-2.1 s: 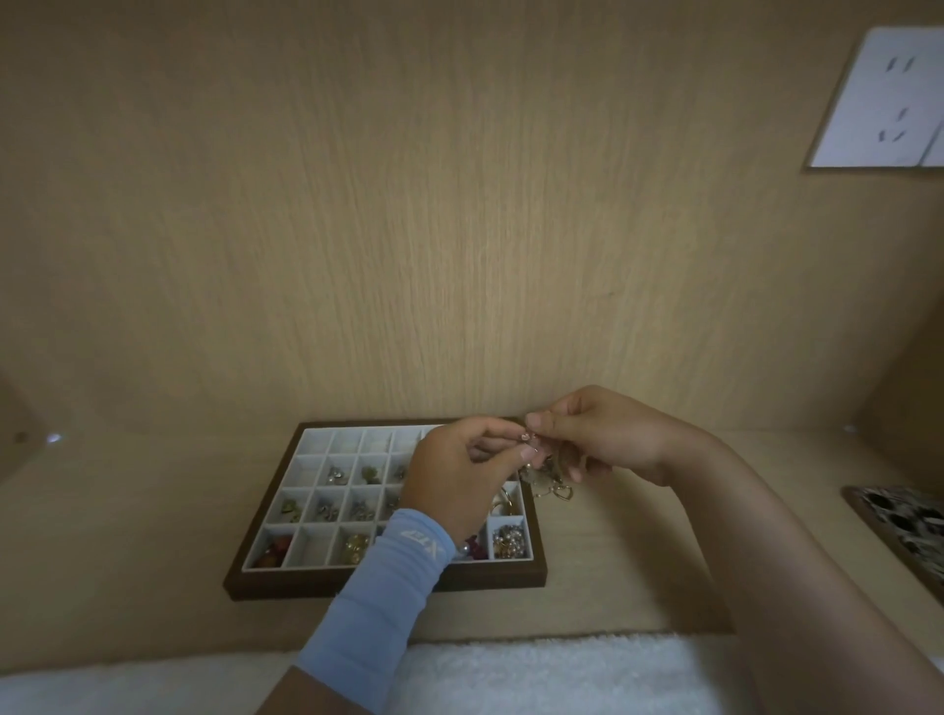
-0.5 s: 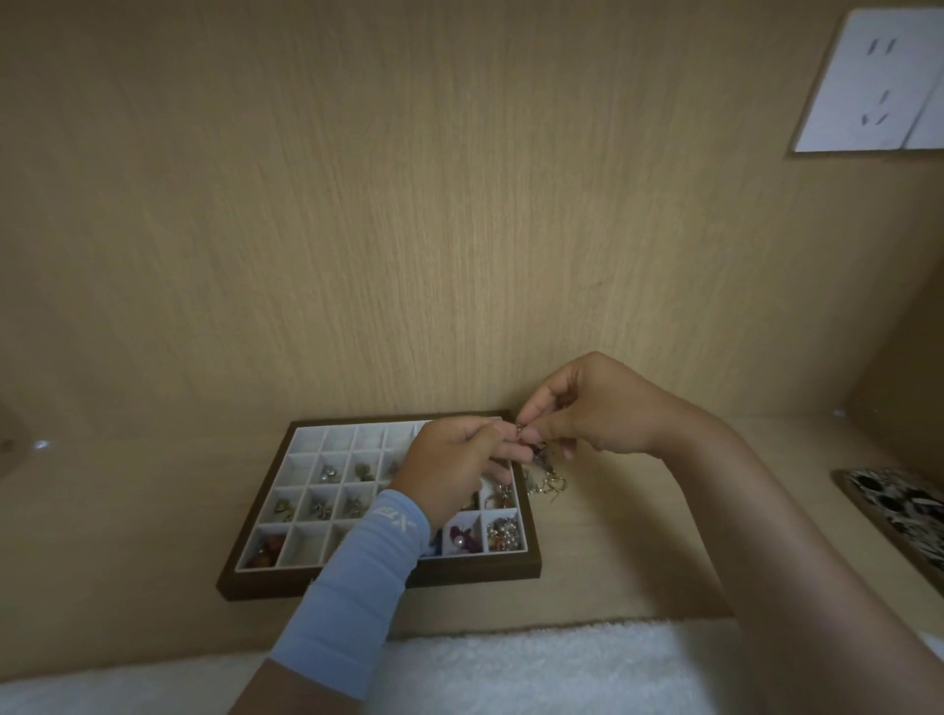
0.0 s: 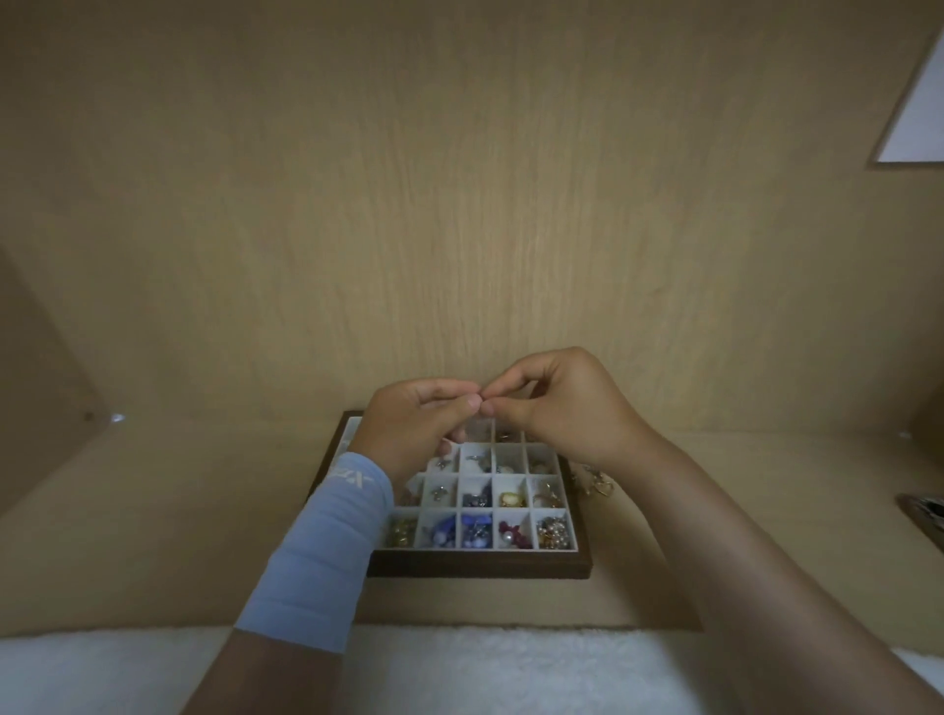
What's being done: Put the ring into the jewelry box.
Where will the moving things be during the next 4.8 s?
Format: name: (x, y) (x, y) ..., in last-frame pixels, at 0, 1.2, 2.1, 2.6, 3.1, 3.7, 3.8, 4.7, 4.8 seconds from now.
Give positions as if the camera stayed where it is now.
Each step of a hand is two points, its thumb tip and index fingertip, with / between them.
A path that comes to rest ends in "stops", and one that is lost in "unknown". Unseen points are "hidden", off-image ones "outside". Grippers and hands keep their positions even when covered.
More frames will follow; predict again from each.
small silver ring: (482, 397) (433, 464) hidden hidden hidden hidden hidden hidden hidden
small ornate ring: hidden hidden hidden (434, 400) (429, 402) (428, 407) (430, 424) hidden hidden
left hand: (473, 399)/(481, 391) (418, 453)/(434, 445) (498, 439)/(513, 440) (425, 405)/(430, 386) (423, 416)/(424, 394) (423, 412)/(422, 403) (424, 428)/(425, 419) (417, 444)/(430, 429) (425, 437)/(438, 422)
right hand: (483, 406)/(482, 401) (444, 476)/(439, 479) (539, 478)/(551, 482) (439, 399)/(435, 403) (440, 397)/(431, 404) (434, 403)/(430, 411) (436, 412)/(433, 420) (475, 418)/(465, 426) (504, 411)/(491, 418)

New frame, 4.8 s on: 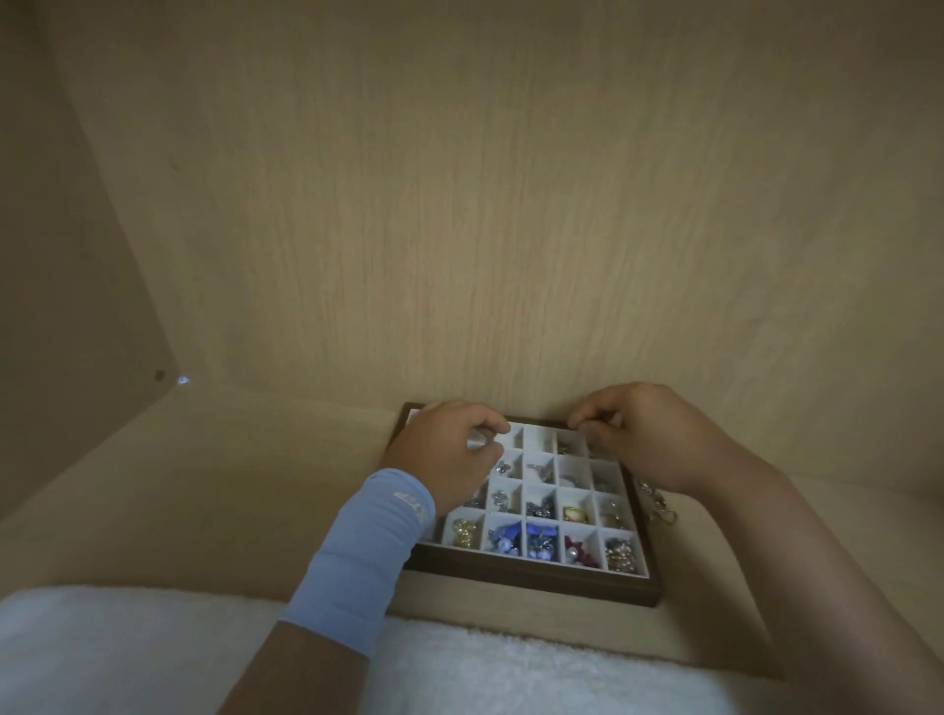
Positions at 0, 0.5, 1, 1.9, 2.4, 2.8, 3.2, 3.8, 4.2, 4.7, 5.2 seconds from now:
thin gold ring: hidden hidden hidden (646, 395) (602, 431) (586, 386) (570, 406) (579, 419) (570, 443) stops
left hand: (498, 438)/(512, 426) (662, 486)/(665, 483) (670, 490)/(671, 481) (603, 436)/(614, 428) (572, 384)/(583, 381) (578, 384)/(587, 377) (562, 410)/(565, 401) (580, 428)/(582, 421) (560, 435)/(569, 435) (574, 435)/(579, 433) (560, 431)/(567, 425)
right hand: (581, 423)/(566, 429) (684, 523)/(696, 515) (671, 526)/(689, 517) (651, 388)/(647, 377) (608, 421)/(593, 416) (581, 403)/(567, 390) (581, 417)/(573, 412) (589, 414)/(575, 414) (580, 438)/(568, 447) (619, 426)/(593, 432) (595, 440)/(565, 442)

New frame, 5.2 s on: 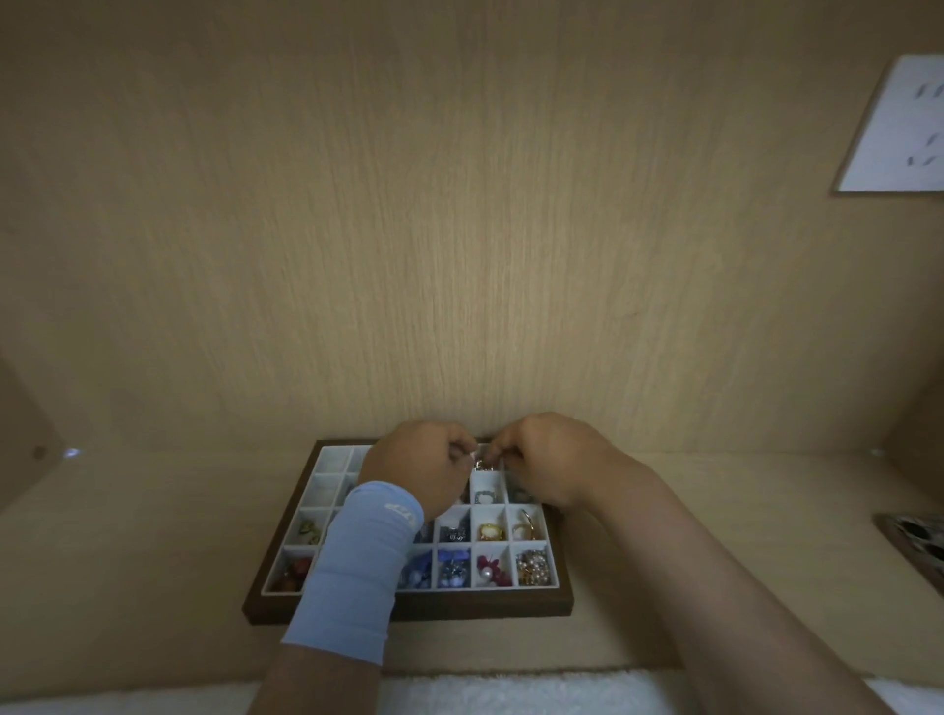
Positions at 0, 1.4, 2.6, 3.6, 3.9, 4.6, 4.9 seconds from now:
shiny silver ring: hidden hidden hidden hidden hidden (543, 443) (505, 427)
left hand: (468, 449)/(478, 441) (550, 452)/(550, 439) (450, 438)/(459, 435) (567, 482)/(564, 452) (555, 474)/(558, 455) (542, 453)/(542, 442) (506, 436)/(510, 421)
right hand: (505, 452)/(479, 458) (551, 437)/(551, 437) (480, 430)/(471, 440) (577, 491)/(576, 490) (563, 497)/(575, 486) (548, 442)/(544, 454) (517, 434)/(509, 434)

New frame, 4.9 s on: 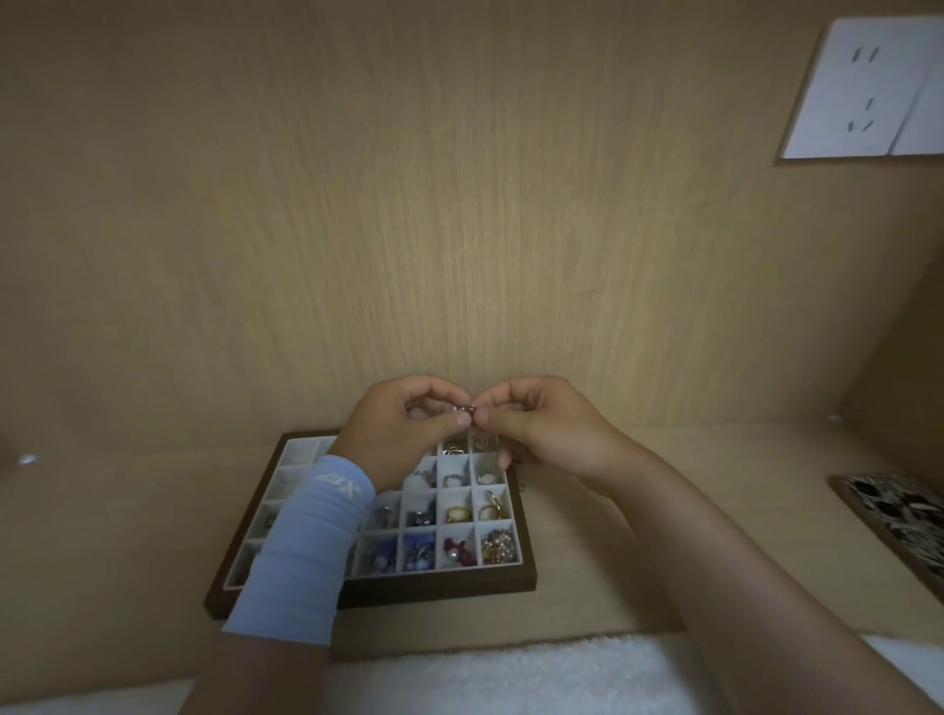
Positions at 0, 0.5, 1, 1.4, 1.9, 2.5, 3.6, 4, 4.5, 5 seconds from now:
shiny silver ring: (466, 410) (440, 418) (402, 436) (379, 424) (394, 438) hidden hidden hidden hidden hidden
left hand: (468, 419)/(471, 404) (442, 424)/(442, 419) (401, 435)/(401, 437) (377, 426)/(379, 426) (402, 447)/(402, 422) (416, 466)/(420, 467) (337, 436)/(347, 423) (355, 440)/(369, 438) (406, 469)/(425, 477) (390, 454)/(407, 465)
right hand: (479, 416)/(472, 416) (472, 466)/(465, 462) (445, 488)/(463, 497) (443, 467)/(454, 483) (450, 401)/(442, 408) (463, 424)/(453, 418) (391, 420)/(389, 434) (386, 434)/(391, 437) (438, 463)/(419, 469) (435, 466)/(410, 473)

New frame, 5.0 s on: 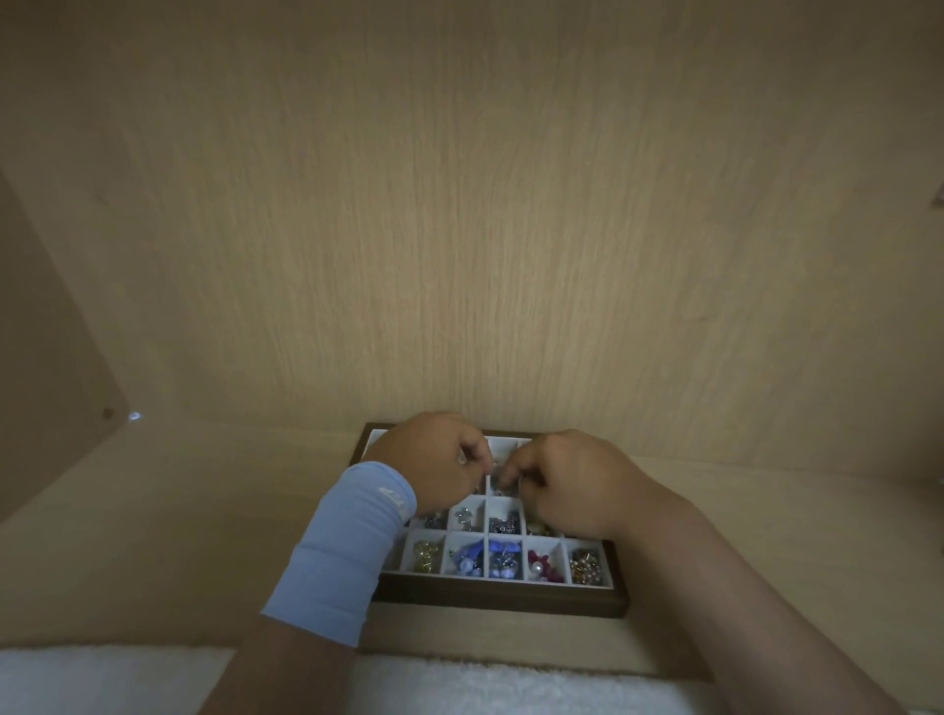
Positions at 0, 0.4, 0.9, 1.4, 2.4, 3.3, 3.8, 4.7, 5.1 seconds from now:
small metal ring: hidden hidden hidden hidden hidden (615, 477) (615, 442) (534, 405) (487, 427)
left hand: (479, 457)/(495, 470) (467, 452)/(491, 467) (500, 475)/(513, 487) (499, 475)/(510, 486) (485, 457)/(495, 471) (616, 494)/(614, 449) (603, 451)/(616, 432) (539, 416)/(528, 406) (479, 431)/(483, 421)
right hand: (521, 475)/(493, 478) (490, 479)/(490, 479) (535, 460)/(516, 470) (529, 471)/(501, 476) (527, 484)/(498, 483) (625, 495)/(612, 469) (618, 439)/(608, 446) (537, 412)/(536, 406) (492, 423)/(494, 430)

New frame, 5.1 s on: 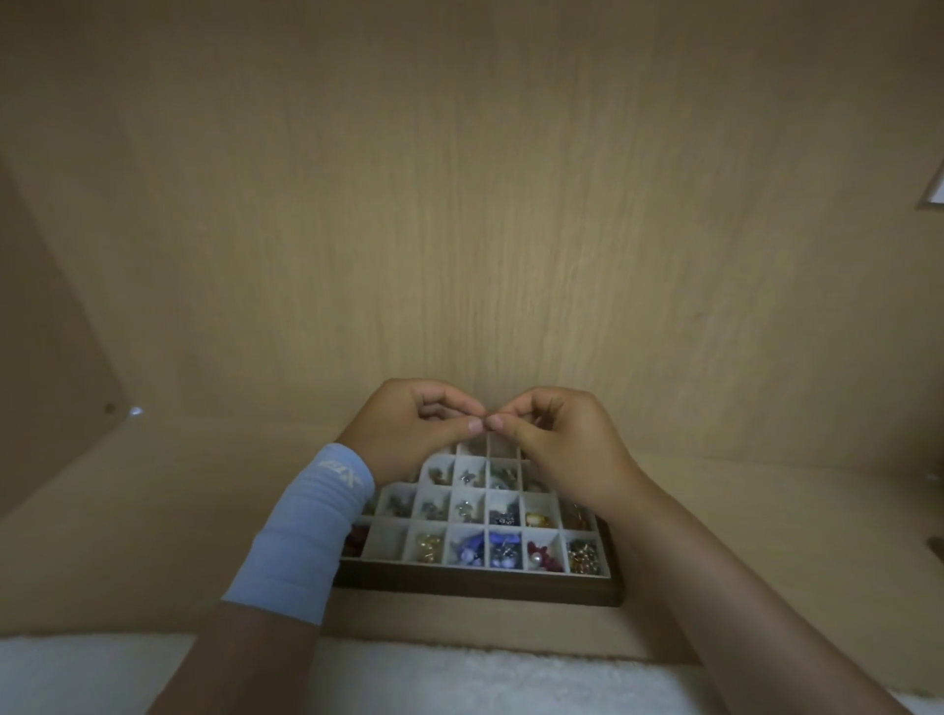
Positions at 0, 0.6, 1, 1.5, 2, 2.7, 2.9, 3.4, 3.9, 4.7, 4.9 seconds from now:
small metal ring: (485, 420) (439, 430) (430, 440) (452, 445) (476, 450) (476, 450) (476, 450) hidden hidden hidden hidden
small silver band ring: hidden hidden hidden hidden hidden (618, 442) (621, 433) (596, 416) (516, 422) (404, 444) (407, 451)
left hand: (477, 424)/(481, 415) (392, 432)/(422, 418) (401, 423)/(427, 413) (472, 423)/(488, 416) (604, 469)/(618, 463) (611, 456)/(621, 438) (618, 449)/(615, 428) (588, 413)/(595, 419) (508, 414)/(516, 429) (374, 432)/(392, 420) (384, 427)/(397, 414)
right hand: (491, 417)/(492, 423) (442, 422)/(442, 431) (432, 437)/(432, 435) (565, 420)/(561, 426) (619, 480)/(615, 474) (622, 435)/(620, 447) (623, 417)/(614, 430) (602, 415)/(591, 414) (521, 412)/(518, 421) (404, 434)/(407, 442) (443, 424)/(431, 424)

